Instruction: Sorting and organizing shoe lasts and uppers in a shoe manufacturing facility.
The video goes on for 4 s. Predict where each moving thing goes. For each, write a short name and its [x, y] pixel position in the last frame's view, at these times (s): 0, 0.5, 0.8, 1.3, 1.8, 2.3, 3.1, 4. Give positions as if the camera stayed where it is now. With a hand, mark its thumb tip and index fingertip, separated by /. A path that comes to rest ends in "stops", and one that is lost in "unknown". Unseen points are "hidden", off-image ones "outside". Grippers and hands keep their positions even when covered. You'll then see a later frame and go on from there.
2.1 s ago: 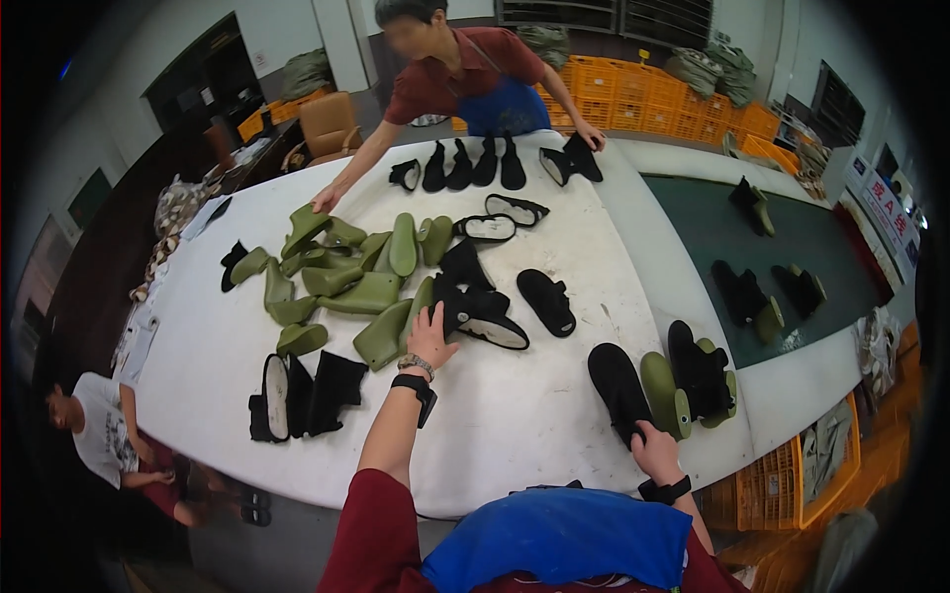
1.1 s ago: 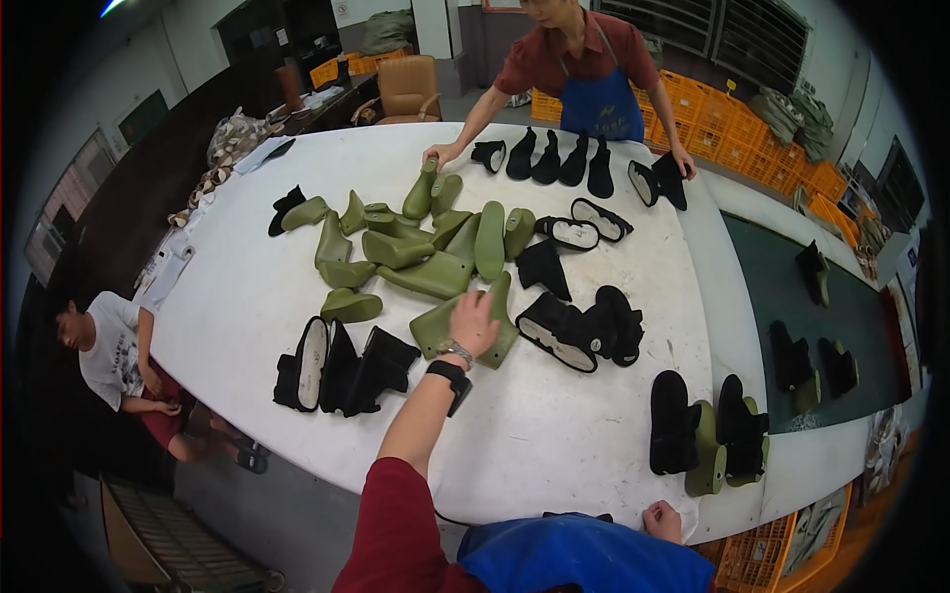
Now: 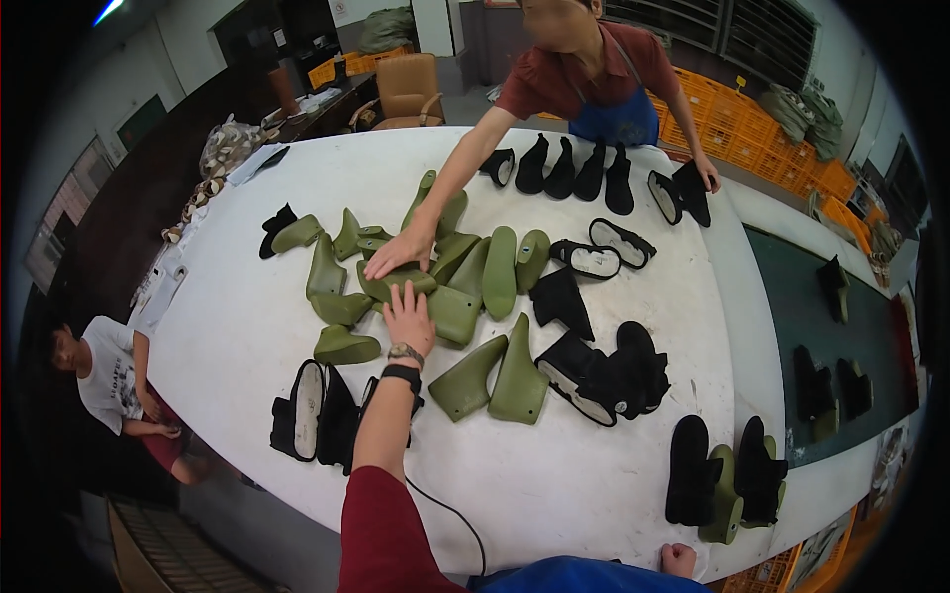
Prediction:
black upper with white insole: [623, 381] [623, 381] [623, 381] [623, 381] [623, 381] [623, 381] [606, 381] [644, 363]
green shoe last with blue sticker: hidden [397, 268] [397, 268] [409, 264] [387, 269] [540, 400] [576, 508] [571, 507]
left hand: [434, 323]/[421, 293] [478, 341]/[460, 310] [477, 343]/[460, 308] [392, 256]/[392, 241] [352, 287]/[348, 273] [464, 434]/[443, 411] [555, 513]/[544, 496] [552, 516]/[542, 496]
right hand: [668, 547]/[669, 558] [673, 543]/[671, 553] [669, 545]/[668, 552] [672, 544]/[671, 552] [663, 552]/[663, 565] [649, 560]/[651, 566] [597, 420]/[616, 397] [687, 373]/[668, 365]

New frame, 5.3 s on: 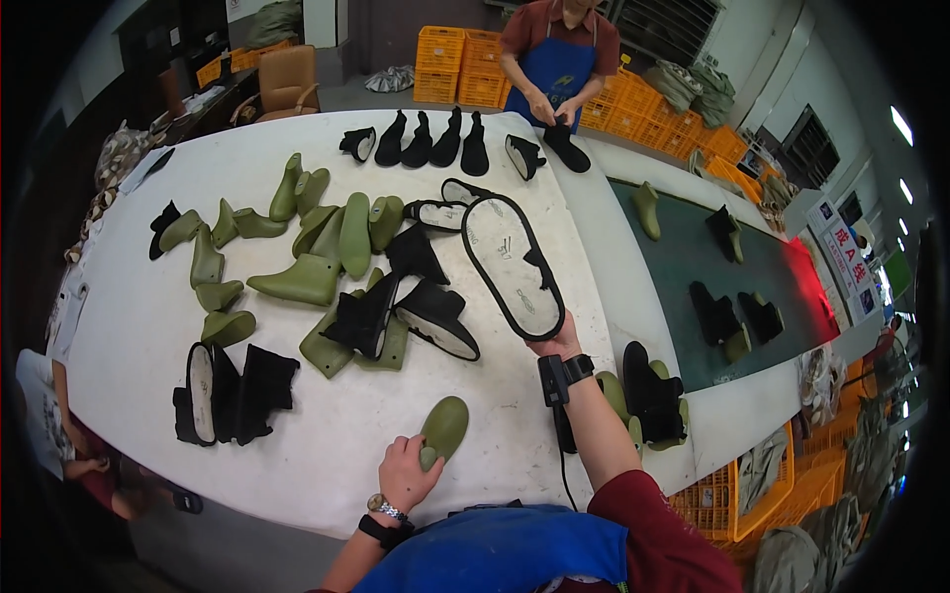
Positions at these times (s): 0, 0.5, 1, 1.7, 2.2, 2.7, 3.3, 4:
black strapped shoe upper: [512, 268] [519, 288] [510, 310] stops
green shoe last with blue sticker: [442, 431] [443, 432] [437, 441] [439, 442] [438, 442] [427, 472] [427, 472] [442, 445]
black boot upper with white insole: [194, 394] [194, 394] [194, 394] [194, 394] [199, 398] [279, 375] [472, 414] [502, 440]
left hand: [440, 461]/[424, 442] [441, 461]/[425, 441] [424, 440]/[408, 418] [220, 414]/[199, 412] [214, 422]/[196, 415] [284, 413]/[283, 419] [420, 499]/[412, 484] [438, 470]/[425, 434]
right hand: [544, 288]/[527, 288] [534, 297]/[535, 302] [463, 348]/[459, 332] [470, 406]/[465, 394] [468, 410]/[462, 399] [419, 429]/[406, 395] [488, 406]/[453, 405] [515, 438]/[514, 441]

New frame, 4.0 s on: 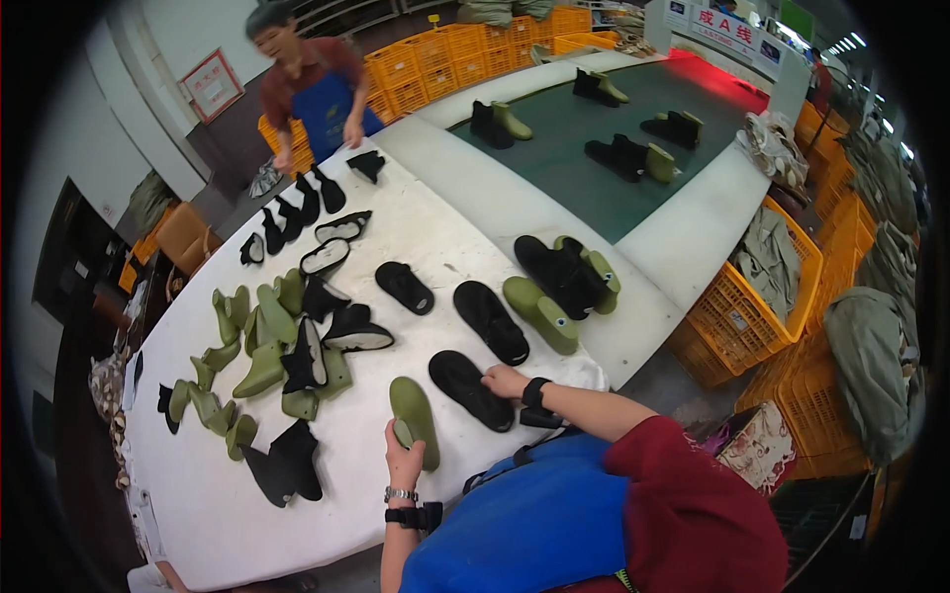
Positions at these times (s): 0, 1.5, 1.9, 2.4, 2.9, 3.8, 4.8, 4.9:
green shoe last with blue sticker: [414, 421] [443, 433] [440, 437] [415, 452] [421, 439] [428, 438] [461, 415] [463, 410]
black boot upper with white insole: [471, 390] [481, 386] [481, 386] [481, 386] [481, 386] [481, 386] [481, 386] [489, 380]
green shoe last: [659, 163] [659, 163] [656, 153] [638, 161] [612, 184] [599, 178] [622, 171] [622, 171]
black shoe upper: [617, 156] [617, 156] [624, 153] [614, 169] [579, 188] [575, 186] [587, 171] [587, 171]
left hand: [419, 442]/[394, 419] [444, 445]/[412, 440] [444, 449]/[413, 451] [442, 475]/[424, 482] [450, 460]/[436, 465] [449, 453]/[421, 461] [480, 422]/[442, 417] [483, 409]/[450, 404]
right hand: [480, 381]/[486, 385] [816, 229]/[812, 206] [666, 153]/[666, 151] [637, 160]/[645, 158] [609, 183]/[609, 182] [616, 188]/[605, 169] [562, 361]/[545, 349] [532, 379]/[517, 360]

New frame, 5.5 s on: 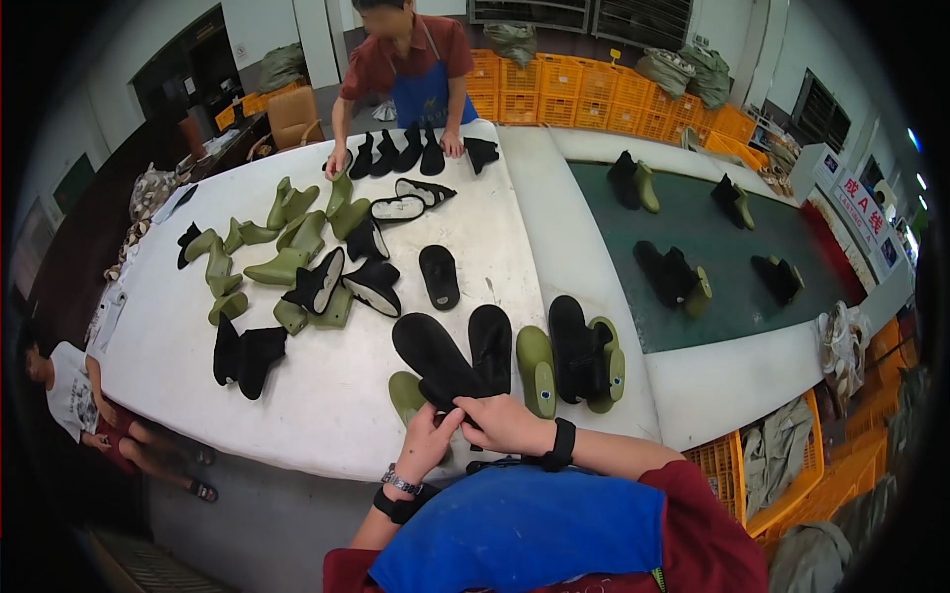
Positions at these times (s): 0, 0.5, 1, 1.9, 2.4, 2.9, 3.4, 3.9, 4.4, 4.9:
green shoe last with blue sticker: [408, 400] [408, 400] [408, 400] [408, 400] [408, 400] [408, 400] [408, 400] [408, 400] [408, 400] [420, 416]
black boot upper with white insole: [441, 365] [413, 387] [397, 435] [497, 394] [515, 390] [529, 385] [512, 384] [371, 397] [379, 416] [377, 412]
left hand: [458, 410]/[455, 404] [412, 454]/[415, 434] [431, 464]/[434, 473] [514, 454]/[512, 464] [534, 458]/[531, 466] [478, 440]/[470, 445] [524, 453]/[481, 379] [361, 433]/[353, 418] [370, 421]/[328, 410] [447, 461]/[381, 437]
right hand: [465, 424]/[461, 404] [436, 471]/[426, 434] [445, 469]/[424, 445] [516, 469]/[529, 460] [526, 447]/[539, 445] [538, 443]/[545, 446] [531, 433]/[548, 430] [489, 458]/[479, 449] [531, 428]/[524, 418] [633, 372]/[630, 365]

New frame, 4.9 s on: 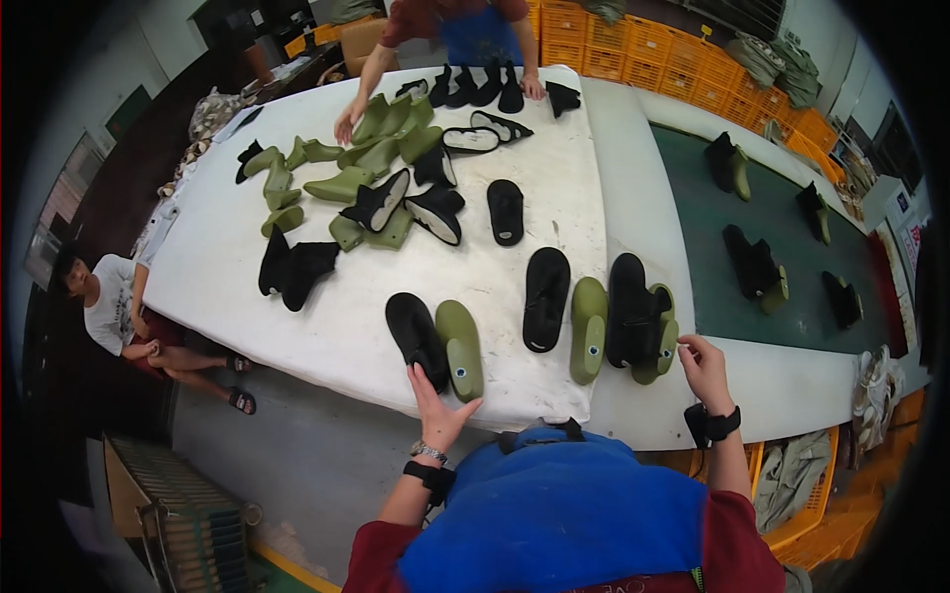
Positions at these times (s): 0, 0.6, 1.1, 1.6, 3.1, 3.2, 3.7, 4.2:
green shoe last with blue sticker: [460, 350] [457, 345] [476, 317] stops
black boot upper with white insole: [417, 339] [416, 338] [430, 308] stops
left hand: [478, 402]/[416, 365] [475, 393]/[412, 361] [483, 364]/[433, 327] [425, 401]/[407, 380] [322, 480]/[318, 476] [325, 490]/[325, 483] [263, 343]/[262, 329] [297, 292]/[287, 275]
right hand: [682, 349]/[681, 341] [673, 354]/[671, 351] [681, 357]/[679, 354] [603, 419]/[604, 416] [610, 412]/[617, 416] [610, 412]/[616, 416] [618, 422]/[621, 429] [495, 443]/[498, 442]

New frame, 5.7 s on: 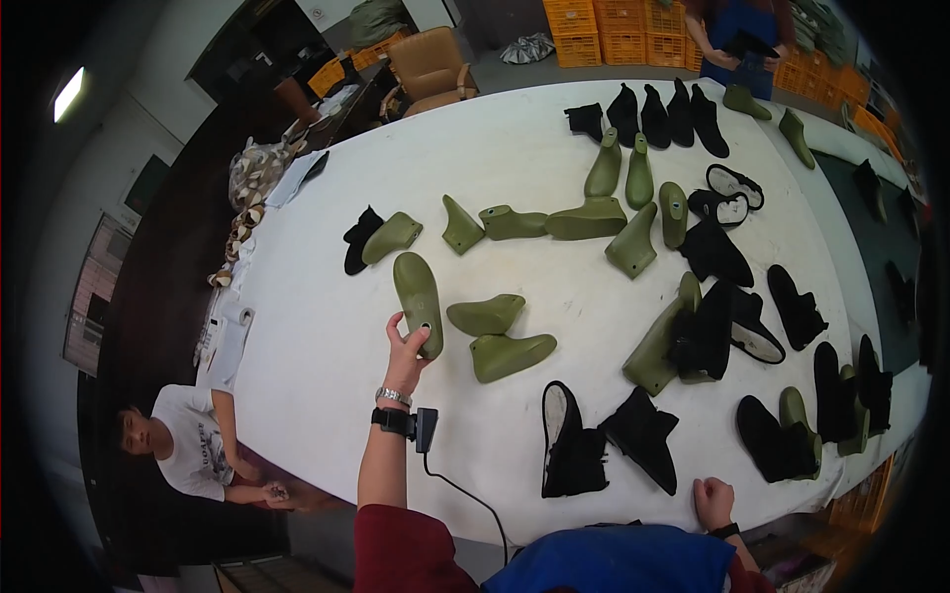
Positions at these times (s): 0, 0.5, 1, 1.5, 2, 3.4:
black boot upper with white insole: [570, 443] [570, 443] [570, 443] [570, 443] [570, 443] [548, 432]
green shoe last with blue sticker: [419, 302] [550, 454] [665, 467] [675, 464] [684, 469] [684, 469]
left hand: [425, 329]/[405, 314] [512, 520]/[513, 450] [659, 494]/[636, 462] [680, 497]/[672, 446] [636, 480]/[636, 447] [541, 478]/[550, 459]
right hand: [699, 483]/[704, 495] [607, 447]/[606, 414] [701, 490]/[705, 462] [727, 446]/[725, 424] [736, 296]/[738, 288] [597, 443]/[589, 402]

